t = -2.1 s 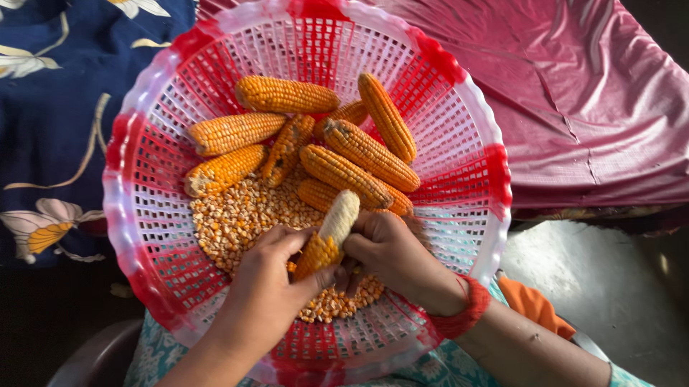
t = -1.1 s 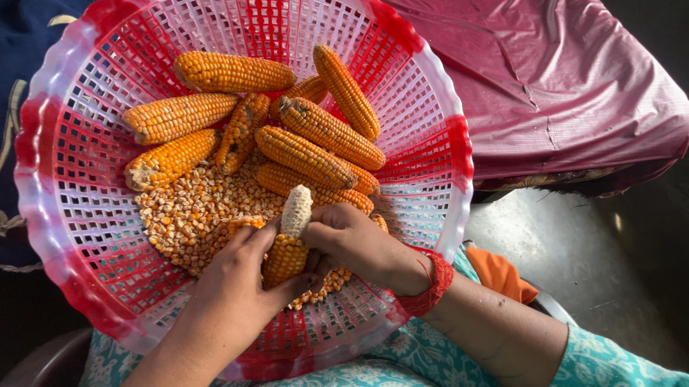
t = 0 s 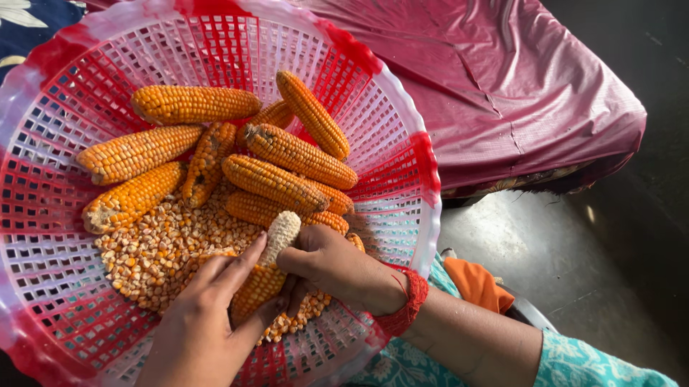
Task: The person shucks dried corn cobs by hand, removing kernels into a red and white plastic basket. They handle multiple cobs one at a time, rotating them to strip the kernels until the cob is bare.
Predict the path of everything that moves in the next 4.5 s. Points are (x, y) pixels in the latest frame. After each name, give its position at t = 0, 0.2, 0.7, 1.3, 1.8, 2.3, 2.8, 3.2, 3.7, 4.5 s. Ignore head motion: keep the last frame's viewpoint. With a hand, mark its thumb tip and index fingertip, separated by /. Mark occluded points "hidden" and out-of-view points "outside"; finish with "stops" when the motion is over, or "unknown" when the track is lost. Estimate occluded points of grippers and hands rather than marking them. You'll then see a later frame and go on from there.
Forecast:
partly shelled corn cob with bare white tip: (267, 263) (265, 263) (240, 267) (230, 287) (232, 284) (233, 283) (255, 287) (255, 290) (260, 293) (237, 273)
left hand: (276, 308)/(264, 230) (262, 314)/(250, 244) (225, 281)/(246, 259) (209, 272)/(238, 272) (214, 272)/(235, 266) (205, 279)/(231, 271) (236, 300)/(241, 294) (229, 299)/(232, 314) (232, 300)/(236, 320) (225, 275)/(245, 293)
right hand: (274, 254)/(269, 270) (274, 253)/(264, 266) (261, 248)/(240, 210) (242, 266)/(231, 244) (251, 260)/(242, 232) (249, 251)/(239, 240) (250, 256)/(240, 239) (250, 254)/(241, 239) (250, 251)/(242, 255) (230, 275)/(214, 265)

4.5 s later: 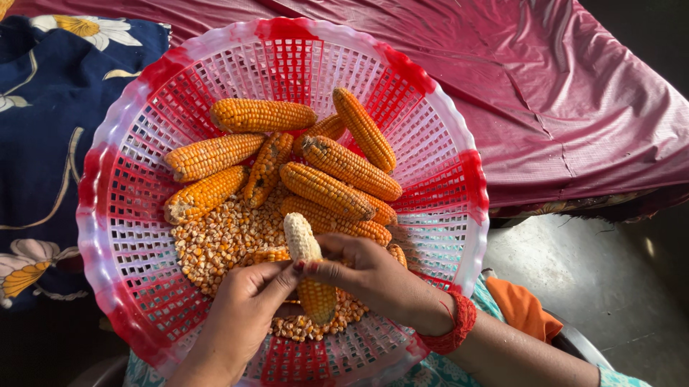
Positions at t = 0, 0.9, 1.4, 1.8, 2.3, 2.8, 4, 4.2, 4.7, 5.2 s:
partly shelled corn cob with bare white tip: (309, 267) (305, 264) (307, 264) (308, 264) (300, 270) (298, 270) (296, 267) (295, 265) (302, 263) (298, 269)
left hand: (298, 268)/(312, 287) (303, 276)/(316, 283) (293, 266)/(309, 274) (299, 271)/(303, 288) (290, 270)/(301, 283) (289, 274)/(301, 277) (287, 270)/(301, 265) (303, 280)/(310, 268) (293, 270)/(314, 272) (291, 281)/(305, 282)
right hand: (307, 268)/(290, 257) (302, 307)/(290, 266) (305, 298)/(291, 257) (301, 298)/(285, 253) (300, 313)/(288, 249) (294, 316)/(286, 251) (294, 311)/(282, 243) (297, 308)/(283, 243) (304, 306)/(289, 254) (289, 316)/(283, 261)

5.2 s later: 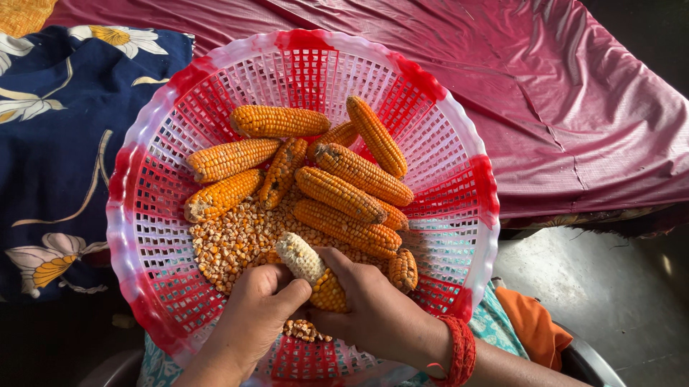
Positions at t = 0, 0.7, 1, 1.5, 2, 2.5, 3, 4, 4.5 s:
left hand: (307, 285)/(321, 287) (305, 281)/(319, 283) (324, 281)/(328, 281) (328, 289)/(321, 288) (316, 277)/(330, 278) (331, 291)/(324, 285) (319, 283)/(329, 274) (321, 282)/(330, 274) (326, 289)/(324, 273)
right hand: (304, 319)/(300, 264) (311, 314)/(303, 253) (314, 314)/(306, 258) (316, 325)/(311, 274) (316, 315)/(302, 270) (312, 329)/(301, 269) (327, 311)/(309, 273) (326, 319)/(310, 278) (324, 323)/(313, 282)

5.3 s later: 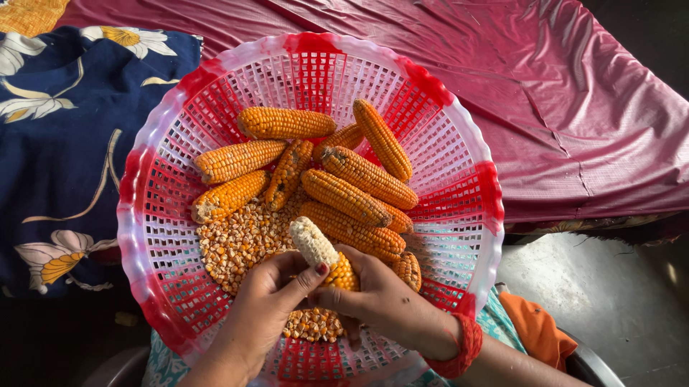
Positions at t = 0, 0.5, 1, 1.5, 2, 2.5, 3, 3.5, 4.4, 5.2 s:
partly shelled corn cob with bare white tip: (325, 259) (319, 273) (328, 272) (328, 280) (326, 281) (331, 283) (332, 284) (336, 286) (329, 285) (326, 278)
left hand: (322, 266)/(329, 262) (294, 252)/(300, 244) (304, 261)/(306, 252) (302, 257)/(305, 248) (302, 254)/(309, 240) (302, 262)/(311, 243) (306, 259)/(312, 244) (310, 264)/(317, 247) (303, 255)/(309, 241) (301, 257)/(300, 250)
right hand: (313, 295)/(307, 272) (330, 280)/(321, 260) (313, 294)/(312, 270) (326, 281)/(306, 271) (332, 278)/(309, 282) (324, 284)/(310, 287) (333, 275)/(316, 286) (314, 289)/(314, 295) (326, 294)/(306, 281) (318, 291)/(314, 287)

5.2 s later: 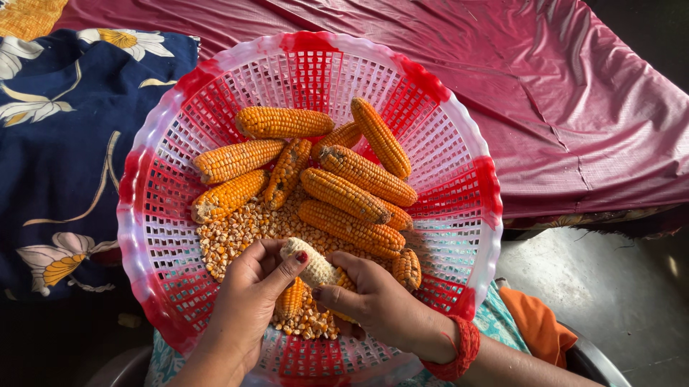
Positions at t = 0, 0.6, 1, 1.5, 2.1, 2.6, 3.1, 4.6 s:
partly shelled corn cob with bare white tip: (324, 277) (319, 273) (321, 279) (317, 276) (318, 283) (318, 286) (326, 298) (326, 295)
left hand: (299, 257)/(298, 249) (295, 253)/(298, 241) (308, 263)/(308, 269) (299, 259)/(300, 243) (292, 258)/(299, 226) (292, 265)/(304, 232) (307, 272)/(317, 248) (306, 272)/(312, 255)
right hand: (315, 290)/(312, 286) (312, 288)/(315, 275) (333, 265)/(327, 280) (328, 271)/(312, 264) (337, 275)/(309, 272) (324, 283)/(302, 279) (313, 298)/(302, 291) (325, 292)/(313, 287)

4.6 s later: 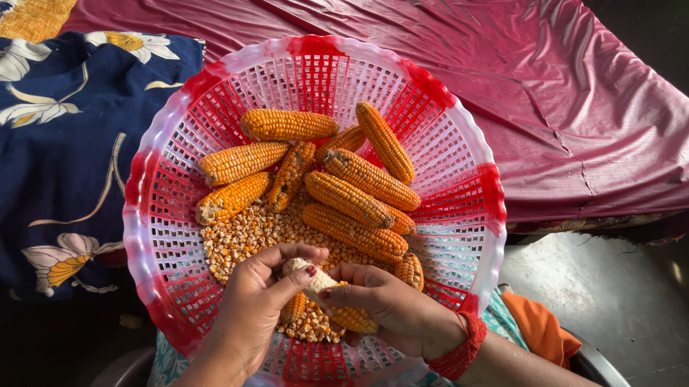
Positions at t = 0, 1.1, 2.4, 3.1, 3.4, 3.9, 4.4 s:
partly shelled corn cob with bare white tip: (329, 295) (311, 278) (307, 255) stops
left hand: (310, 272)/(316, 254) (287, 251)/(292, 232) (318, 270)/(321, 256) (305, 268)/(306, 248) (300, 268)/(306, 248) (302, 267)/(309, 252) (305, 264)/(309, 247)
right hand: (328, 291)/(316, 287) (323, 277)/(304, 275) (322, 283)/(321, 249) (327, 281)/(320, 241) (317, 292)/(309, 245) (319, 289)/(318, 245) (318, 287)/(317, 242)

